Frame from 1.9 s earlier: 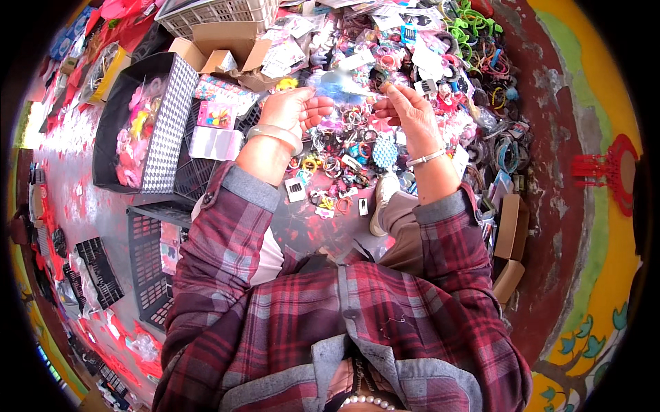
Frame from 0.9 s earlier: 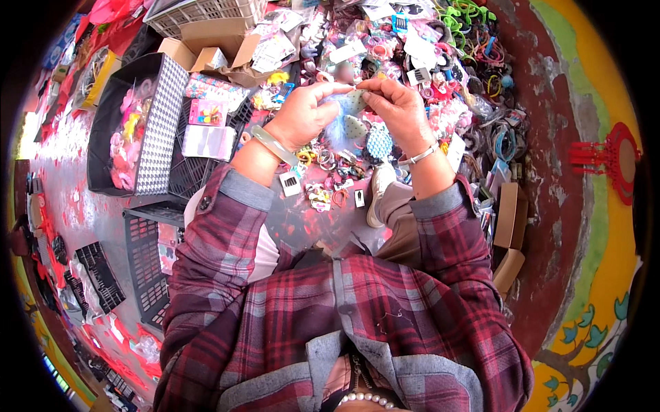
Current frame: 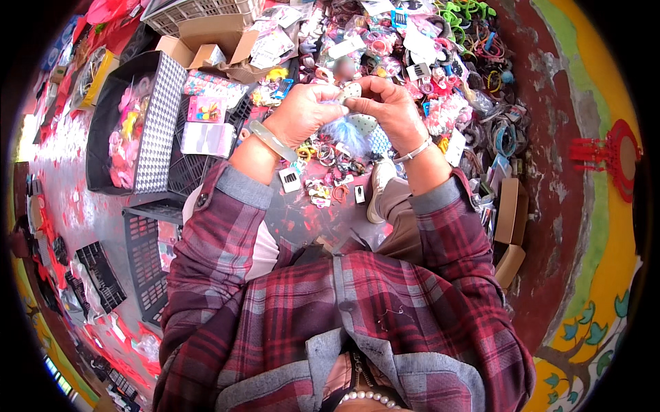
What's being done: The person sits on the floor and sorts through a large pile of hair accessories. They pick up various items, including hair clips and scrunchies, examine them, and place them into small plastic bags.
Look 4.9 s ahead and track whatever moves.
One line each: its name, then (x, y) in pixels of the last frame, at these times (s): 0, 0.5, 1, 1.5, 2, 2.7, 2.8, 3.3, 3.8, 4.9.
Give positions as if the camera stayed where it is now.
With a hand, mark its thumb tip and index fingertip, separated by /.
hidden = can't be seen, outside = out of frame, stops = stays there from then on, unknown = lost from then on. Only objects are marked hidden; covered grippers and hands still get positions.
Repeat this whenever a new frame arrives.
blue feathered polka-dot ear hair clip: (350, 122) (353, 126) (354, 125) (346, 117) (345, 122) (352, 137) (351, 132) (342, 116) (339, 117) (360, 131)
small clear plastic bag: (341, 99) (344, 101) (346, 101) (331, 94) (329, 94) (342, 111) (339, 108) (327, 91) (325, 93) (344, 109)
left hand: (342, 111)/(350, 101) (347, 115)/(355, 110) (347, 114)/(355, 109) (345, 114)/(352, 99) (343, 110)/(348, 95) (351, 139)/(361, 129) (349, 134)/(359, 123) (343, 105)/(349, 91) (341, 114)/(348, 100) (357, 131)/(365, 114)
right hand: (349, 103)/(347, 89) (356, 87)/(355, 95) (383, 71)/(365, 86) (357, 92)/(352, 89) (351, 95)/(350, 96) (355, 88)/(350, 97) (353, 87)/(344, 94) (354, 91)/(350, 92) (347, 97)/(346, 99) (387, 71)/(375, 66)

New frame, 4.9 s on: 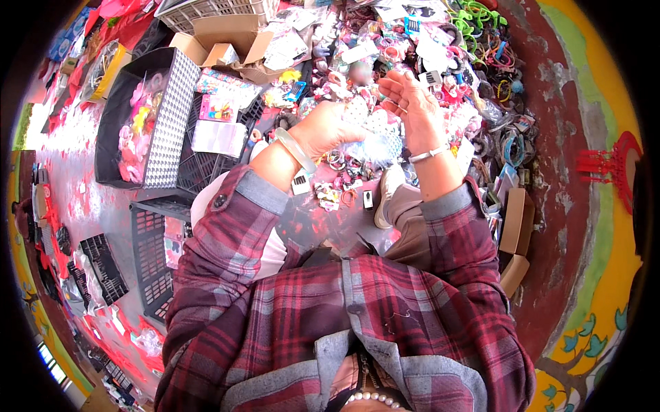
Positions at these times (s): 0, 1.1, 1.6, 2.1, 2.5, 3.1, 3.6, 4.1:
blue feathered polka-dot ear hair clip: (373, 137) (359, 119) (360, 116) (386, 112) (378, 127) (349, 130) stops
small clear plastic bag: (358, 114) (345, 99) (348, 99) hidden hidden hidden hidden hidden
stack of clear plastic bags: (219, 138) (219, 138) (219, 138) (219, 138) (219, 138) (213, 136) (210, 144) (133, 195)
left hand: (370, 137)/(378, 120) (356, 117)/(358, 109) (366, 116)/(367, 101) (193, 83)/(201, 86) (238, 154)/(247, 166) (231, 149)/(234, 149) (212, 164)/(214, 167) (277, 397)/(314, 405)
right hand: (401, 79)/(389, 73) (374, 100)/(399, 63) (374, 105)/(371, 89) (408, 100)/(402, 91) (397, 110)/(392, 105) (371, 116)/(369, 110) stops

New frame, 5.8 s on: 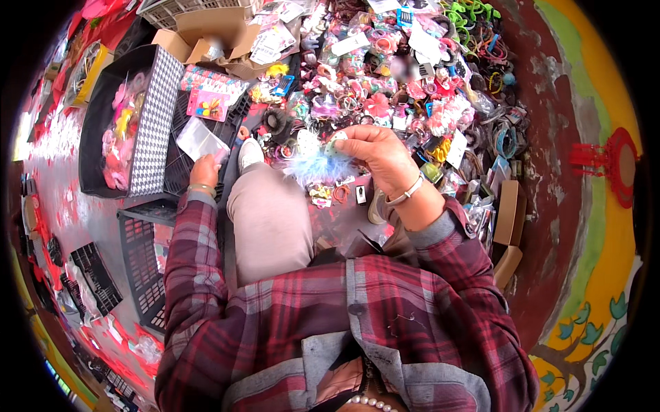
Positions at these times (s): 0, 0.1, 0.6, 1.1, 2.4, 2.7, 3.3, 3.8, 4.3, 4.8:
stack of clear plastic bags: (202, 142) (202, 144) (202, 149) (201, 148) (197, 149) (201, 152) (204, 153) (196, 146) (201, 155) (192, 160)
left hand: (216, 166)/(212, 163) (214, 167)/(211, 164) (214, 172)/(212, 168) (214, 170)/(213, 164) (197, 164)/(197, 167) (211, 174)/(211, 173) (212, 176)/(210, 177) (205, 155)/(201, 154) (200, 162)/(197, 162) (196, 191)/(194, 189)

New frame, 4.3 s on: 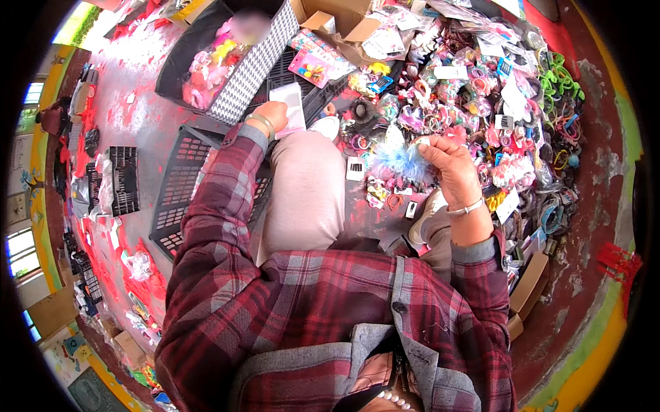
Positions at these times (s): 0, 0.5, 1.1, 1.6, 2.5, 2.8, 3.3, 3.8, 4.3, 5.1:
blue feathered polka-dot ear hair clip: (400, 157) (400, 153) (403, 159) (396, 160) (468, 203) (483, 193) (475, 191) (476, 189) (458, 204) (467, 204)
stack of clear plastic bags: (288, 109) (277, 110) (280, 110) (277, 112) (320, 103) (365, 96) stops
larger clear plastic bag: hidden hidden hidden (275, 108) (447, 117) (462, 118) (459, 123) (444, 123) (429, 146) (437, 154)
left hand: (283, 116)/(279, 115) (268, 140)/(265, 137) (271, 121)/(270, 122) (272, 112)/(274, 112) (428, 77)/(452, 71) (436, 91)/(450, 84) (434, 94)/(448, 95) (420, 104)/(418, 109) (427, 133)/(422, 136) (434, 139)/(435, 142)
right hand: (421, 147)/(417, 143) (422, 145)/(416, 141) (422, 150)/(418, 148) (414, 145)/(409, 142) (489, 141)/(444, 129) (499, 135)/(479, 126) (484, 134)/(471, 133) (478, 136)/(477, 129) (441, 156)/(440, 151) (453, 159)/(445, 156)

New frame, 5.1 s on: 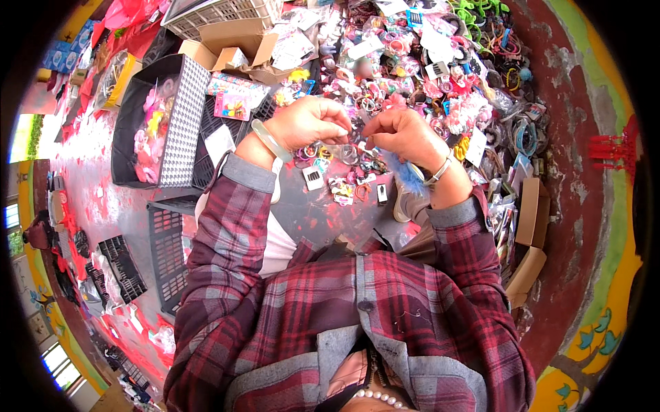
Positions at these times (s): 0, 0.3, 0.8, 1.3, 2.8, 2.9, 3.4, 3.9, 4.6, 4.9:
larger clear plastic bag: (356, 139) (356, 136) (355, 136) (361, 127) (359, 103) (362, 104) (368, 121) (374, 128) (372, 133) (367, 137)
left hand: (345, 128)/(349, 128) (352, 126)/(350, 130) (352, 126)/(350, 128) (349, 118)/(354, 119) (342, 108)/(350, 99) (348, 113)/(355, 102) (364, 140)/(356, 118) (364, 129)/(368, 132) (361, 134)/(372, 130) (356, 136)/(366, 134)
right hand: (372, 137)/(366, 137) (368, 133)/(364, 134) (367, 133)/(362, 131) (376, 121)/(373, 121) (391, 103)/(371, 105) (389, 104)/(372, 102) (388, 116)/(380, 109) (386, 126)/(387, 124) (377, 137)/(383, 132) (384, 136)/(375, 133)

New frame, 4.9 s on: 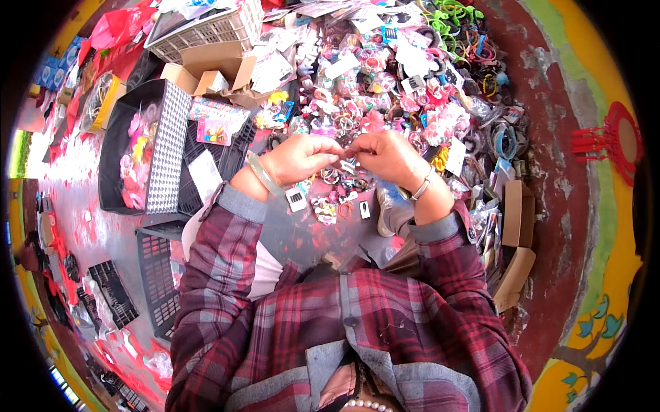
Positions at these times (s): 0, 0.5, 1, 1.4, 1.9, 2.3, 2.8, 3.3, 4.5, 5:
blue feathered polka-dot ear hair clip: (393, 193) (388, 196) (386, 198) (386, 193) (386, 187) (385, 183) (353, 125) (339, 138) (348, 146) (353, 142)
larger clear plastic bag: (344, 160) (347, 157) (342, 162) (339, 163) (339, 158) (339, 153) (332, 134) (337, 143) (344, 146) (348, 147)
left hand: (333, 159)/(343, 156) (347, 165)/(346, 167) (333, 164)/(340, 159) (331, 155)/(335, 153) (329, 153)/(332, 149) (326, 144)/(323, 147) (325, 135)/(322, 140) (329, 134)/(324, 142) (335, 136)/(340, 136) (344, 144)/(346, 143)
right hand: (360, 157)/(352, 155) (351, 163)/(356, 158) (348, 166)/(354, 160) (346, 164)/(352, 160) (344, 161)/(353, 159) (361, 135)/(365, 138) (373, 128)/(371, 116) (357, 140)/(351, 132) (368, 136)/(361, 131) (361, 144)/(352, 123)

